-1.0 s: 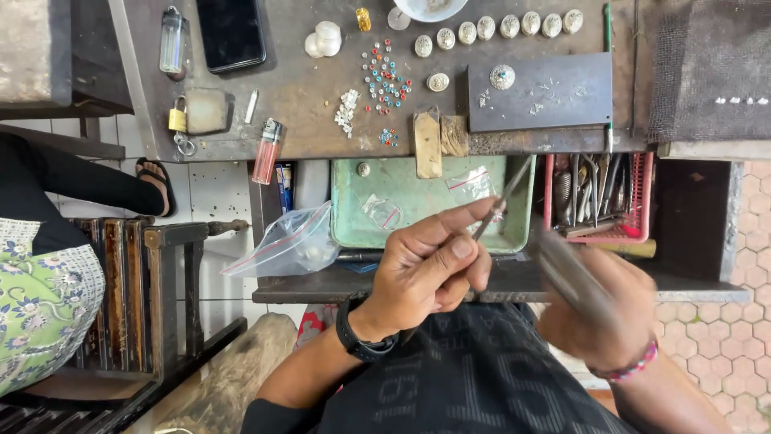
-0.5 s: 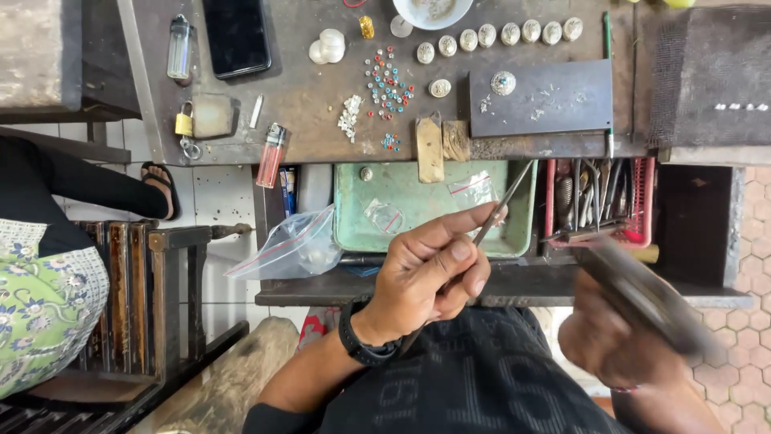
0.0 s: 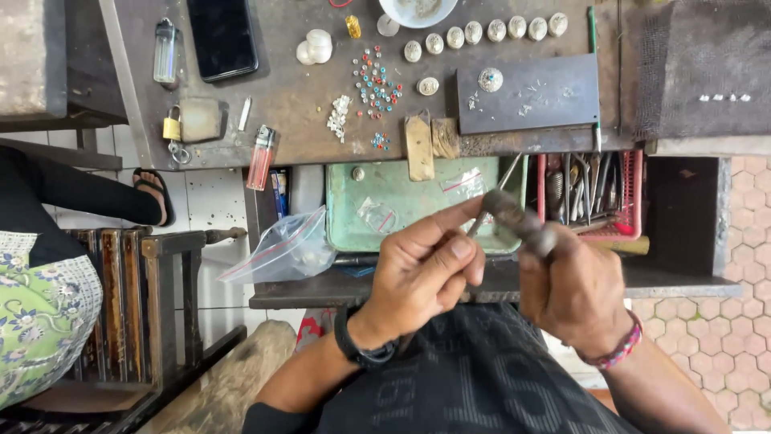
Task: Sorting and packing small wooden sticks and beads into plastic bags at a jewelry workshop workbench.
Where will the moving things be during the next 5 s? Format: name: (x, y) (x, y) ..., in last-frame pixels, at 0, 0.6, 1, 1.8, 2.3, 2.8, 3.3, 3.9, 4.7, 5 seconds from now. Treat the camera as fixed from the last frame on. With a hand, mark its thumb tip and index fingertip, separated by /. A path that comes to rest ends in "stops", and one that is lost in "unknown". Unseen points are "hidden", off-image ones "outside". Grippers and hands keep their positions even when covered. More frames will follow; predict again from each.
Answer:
thin tapered metal rod: (466, 239) (468, 236) (463, 235) (420, 253) (423, 252) (399, 236) (390, 225) stops
small wooden-handled hammer: (523, 225) (513, 229) (529, 238) (596, 204) (628, 188) stops
small metal shears: hidden hidden hidden hidden hidden (609, 236) (437, 203) (426, 194) (413, 221) (431, 192)
left hand: (467, 250)/(485, 203) (473, 247)/(485, 202) (463, 236)/(477, 194) (419, 248)/(435, 217) (422, 245)/(440, 213) (398, 230)/(418, 196) (389, 217)/(406, 189) (387, 212)/(401, 188) (395, 215)/(405, 189) (396, 216)/(406, 189)
right hand: (539, 254)/(520, 219) (543, 268)/(532, 234) (542, 263)/(557, 235) (633, 189)/(661, 151) (575, 200)/(589, 194) (637, 275)/(625, 268) (452, 219)/(447, 190) (433, 218)/(420, 195) (437, 217)/(426, 206) (439, 211)/(434, 204)

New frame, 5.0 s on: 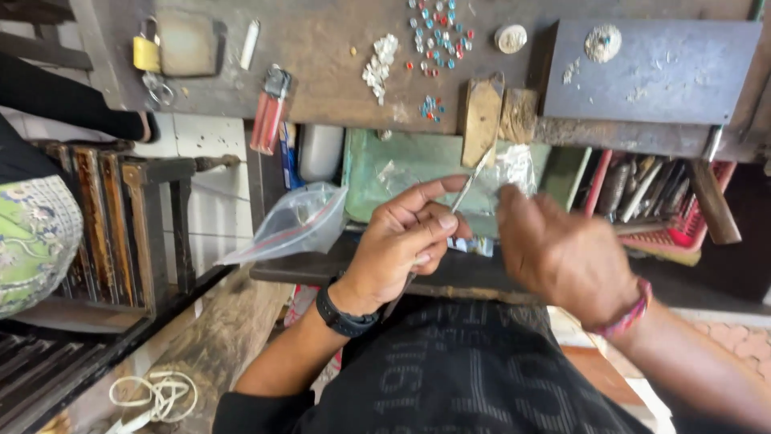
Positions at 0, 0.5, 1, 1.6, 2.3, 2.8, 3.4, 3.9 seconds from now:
small metal shears: (501, 193) (504, 174) (501, 203) (513, 175) (510, 166) (482, 220) (501, 183) (506, 172)
right hand: (507, 220)/(502, 209) (512, 218)/(502, 201) (513, 211)/(508, 200) (525, 190)/(523, 181) (523, 188)/(530, 174) (497, 222)/(495, 205) (510, 206)/(503, 186) (521, 206)/(510, 215)

